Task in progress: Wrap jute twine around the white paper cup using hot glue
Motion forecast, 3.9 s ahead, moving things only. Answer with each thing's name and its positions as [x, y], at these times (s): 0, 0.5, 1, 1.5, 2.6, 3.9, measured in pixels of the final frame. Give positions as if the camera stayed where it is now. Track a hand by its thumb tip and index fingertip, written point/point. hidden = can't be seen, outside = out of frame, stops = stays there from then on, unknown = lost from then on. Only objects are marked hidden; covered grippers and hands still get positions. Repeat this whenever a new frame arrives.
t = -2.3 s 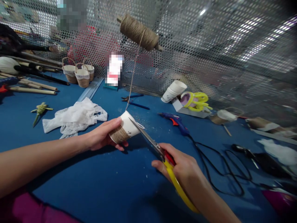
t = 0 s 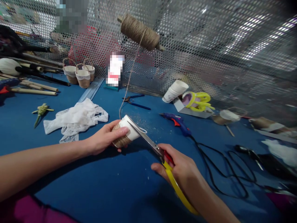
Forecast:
red and yellow scissors: [162, 158] [164, 159] [162, 158] [164, 159] [164, 160] [168, 154]
left hand: [129, 128]/[131, 127] [126, 124]/[131, 124] [132, 134]/[133, 126] [131, 133]/[131, 121] [132, 139]/[132, 135] [132, 141]/[133, 127]
right hand: [149, 161]/[156, 156] [151, 160]/[157, 156] [148, 165]/[156, 151] [149, 160]/[158, 155] [147, 161]/[156, 153] [154, 152]/[160, 148]

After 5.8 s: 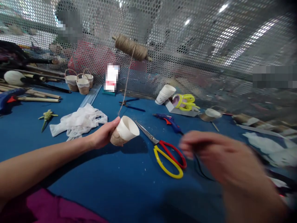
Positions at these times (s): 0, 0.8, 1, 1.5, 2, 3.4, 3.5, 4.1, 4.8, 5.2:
twine-wrapped white paper cup: [124, 131] [125, 136] [126, 135] [125, 138] [125, 138] [127, 134] [128, 134] [132, 139] [140, 119] [138, 117]
left hand: [121, 117]/[130, 130] [128, 130]/[128, 130] [127, 128]/[128, 131] [126, 122]/[131, 137] [122, 121]/[133, 139] [124, 122]/[131, 130] [128, 131]/[128, 127] [132, 148]/[131, 132] [128, 133]/[126, 127] [128, 140]/[126, 138]
right hand: [184, 140]/[175, 139] [134, 130]/[137, 139] [139, 126]/[138, 135] [134, 130]/[138, 137] [142, 124]/[138, 134] [141, 122]/[137, 124] [140, 121]/[136, 123] [138, 128]/[142, 133] [151, 118]/[150, 122] [151, 119]/[149, 121]

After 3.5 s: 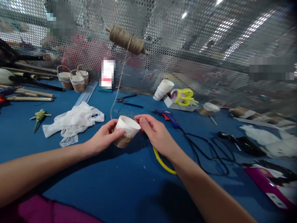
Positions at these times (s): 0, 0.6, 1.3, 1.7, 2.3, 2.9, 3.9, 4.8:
twine-wrapped white paper cup: [126, 131] [131, 136] [138, 116] [135, 114] [127, 124] [121, 123] [124, 128] [124, 132]
blue hot glue gun: [168, 116] [168, 116] [168, 116] [168, 116] [168, 116] [168, 116] [179, 113] [161, 140]
left hand: [125, 129]/[126, 125] [131, 146]/[129, 129] [126, 131]/[124, 125] [126, 138]/[124, 136] [126, 125]/[127, 113] [126, 129]/[125, 120] [128, 137]/[119, 123] [123, 138]/[121, 130]
right hand: [138, 118]/[134, 120] [136, 125]/[141, 130] [149, 114]/[148, 118] [149, 115]/[148, 117] [142, 118]/[143, 120] [123, 137]/[128, 137] [169, 120]/[170, 124] [151, 148]/[150, 150]

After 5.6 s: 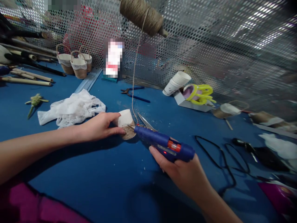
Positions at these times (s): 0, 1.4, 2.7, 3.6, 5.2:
blue hot glue gun: [165, 144] [164, 145] [167, 142] [162, 146] [164, 138]
right hand: [152, 147]/[151, 152] [156, 149]/[151, 151] [157, 145]/[155, 151] [152, 149]/[152, 153] [163, 146]/[150, 144]

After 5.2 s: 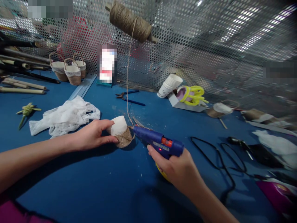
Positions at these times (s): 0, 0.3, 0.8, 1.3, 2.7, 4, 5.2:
twine-wrapped white paper cup: [121, 131] [121, 131] [121, 131] [120, 131] [121, 130] [120, 140] [124, 148]
blue hot glue gun: [159, 142] [161, 143] [160, 145] [155, 149] [177, 116] [169, 128] [169, 128]
jute twine strand: [128, 74] [128, 74] [128, 74] [128, 74] hidden [132, 89] [132, 91]
left hand: [119, 140]/[118, 136] [118, 140]/[118, 135] [117, 139]/[117, 135] [118, 139]/[116, 135] [120, 138]/[120, 133] [119, 148]/[118, 142] [118, 158]/[120, 151]
right hand: [158, 150]/[146, 148] [159, 157]/[148, 153] [154, 153]/[147, 154] [146, 156]/[146, 157] [171, 116]/[171, 123] [140, 142]/[141, 147] [138, 141]/[138, 145]

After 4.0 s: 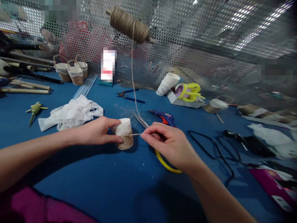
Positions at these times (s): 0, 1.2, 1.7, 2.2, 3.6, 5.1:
twine-wrapped white paper cup: [124, 134] [128, 140] [129, 142] [130, 141] [125, 143] [128, 136]
jute twine strand: [134, 87] [134, 88] [133, 88] [134, 84] [136, 83] [131, 80]
left hand: [123, 141]/[121, 136] [123, 149]/[124, 143] [123, 151]/[127, 144] [124, 150]/[127, 143] [128, 154]/[126, 147] [125, 142]/[125, 144]
right hand: [142, 134]/[143, 139] [140, 133]/[140, 138] [139, 133]/[140, 136] [138, 130]/[139, 135] [132, 135]/[136, 140] [166, 120]/[167, 118]

